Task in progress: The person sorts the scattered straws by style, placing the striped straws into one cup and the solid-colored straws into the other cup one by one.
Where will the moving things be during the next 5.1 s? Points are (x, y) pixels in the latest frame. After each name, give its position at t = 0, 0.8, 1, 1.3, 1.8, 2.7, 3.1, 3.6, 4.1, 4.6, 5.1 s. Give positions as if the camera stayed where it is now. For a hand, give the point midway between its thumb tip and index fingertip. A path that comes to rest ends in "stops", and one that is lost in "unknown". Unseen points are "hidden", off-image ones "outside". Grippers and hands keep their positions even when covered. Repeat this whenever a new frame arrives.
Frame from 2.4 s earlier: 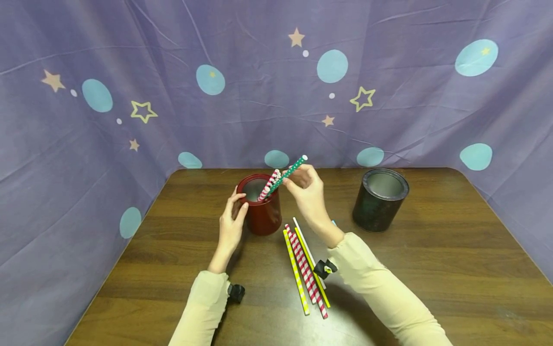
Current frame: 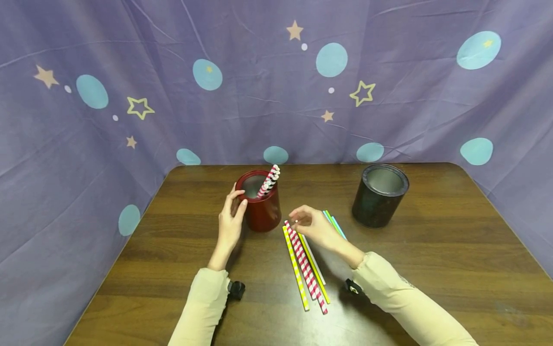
red and white striped straw: (309, 271) (309, 271) (309, 271) (309, 271) (309, 271) (308, 272) (309, 272) (311, 272) (311, 271) (312, 269) (311, 255)
solid white straw: (309, 249) (309, 249) (309, 249) (309, 249) (310, 249) (327, 248) stops
right hand: (286, 222) (290, 238) (291, 240) (292, 243) (292, 247) (293, 251) (293, 252) (293, 254) (292, 254) (293, 250) (298, 233)

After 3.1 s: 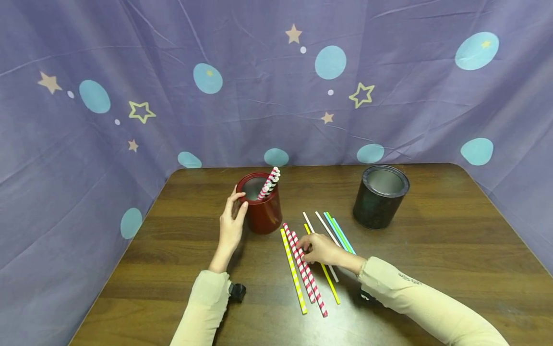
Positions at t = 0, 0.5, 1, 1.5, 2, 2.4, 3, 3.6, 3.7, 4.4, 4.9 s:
red and white striped straw: (309, 273) (312, 273) (312, 273) (313, 270) (312, 257) (309, 246) (306, 233) (300, 221) (299, 219) (296, 200) (297, 186)
right hand: (294, 254) (294, 256) (293, 255) (294, 252) (299, 234) (300, 223) (299, 211) (296, 200) (295, 198) (294, 186) (296, 176)

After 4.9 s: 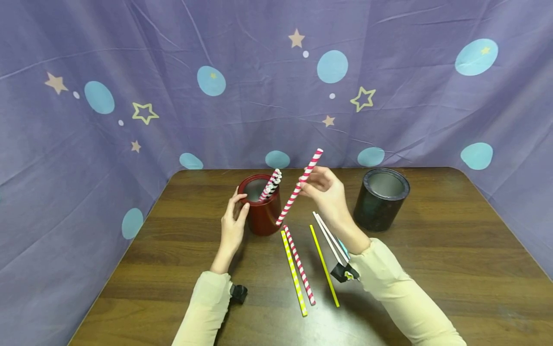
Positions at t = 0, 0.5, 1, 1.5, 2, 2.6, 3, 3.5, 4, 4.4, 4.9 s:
red and white striped straw: (299, 187) (300, 178) (296, 176) (290, 175) (284, 179) (280, 184) (277, 187) (263, 194) stops
right hand: (298, 178) (300, 172) (297, 172) (292, 170) (282, 176) (275, 183) (271, 186) (271, 189) (274, 201) (277, 216) (280, 228)

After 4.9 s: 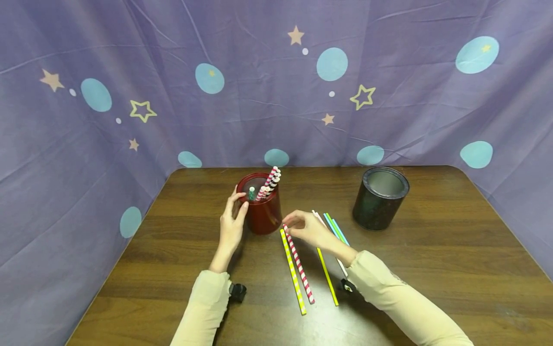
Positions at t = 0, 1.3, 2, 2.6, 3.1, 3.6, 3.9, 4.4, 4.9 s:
red and white striped straw: (298, 263) (298, 263) (298, 263) (305, 261) (305, 261) (306, 261) (307, 258) (304, 250) (304, 240)
right hand: (279, 227) (286, 249) (286, 252) (289, 252) (289, 252) (290, 251) (292, 248) (293, 236) (293, 228)

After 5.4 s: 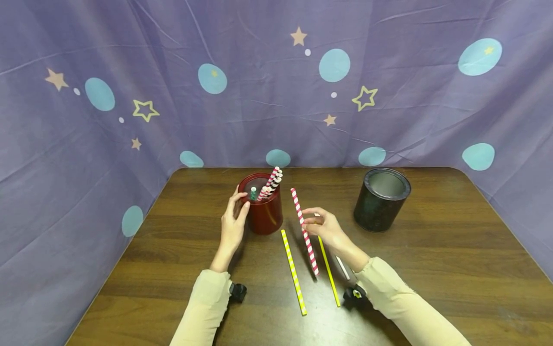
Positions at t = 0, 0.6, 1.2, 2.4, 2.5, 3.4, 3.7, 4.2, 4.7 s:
red and white striped straw: (304, 231) (303, 220) (303, 207) (303, 174) (302, 173) (288, 176) (285, 178) (283, 182) (278, 185)
right hand: (297, 219) (299, 211) (299, 201) (298, 173) (296, 172) (284, 174) (280, 177) (276, 182) (271, 186)

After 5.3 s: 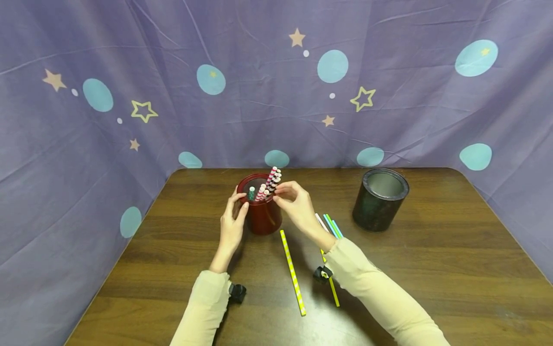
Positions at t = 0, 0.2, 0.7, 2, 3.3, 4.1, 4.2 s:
right hand: (269, 193) (271, 197) (275, 212) (281, 238) (277, 250) stops

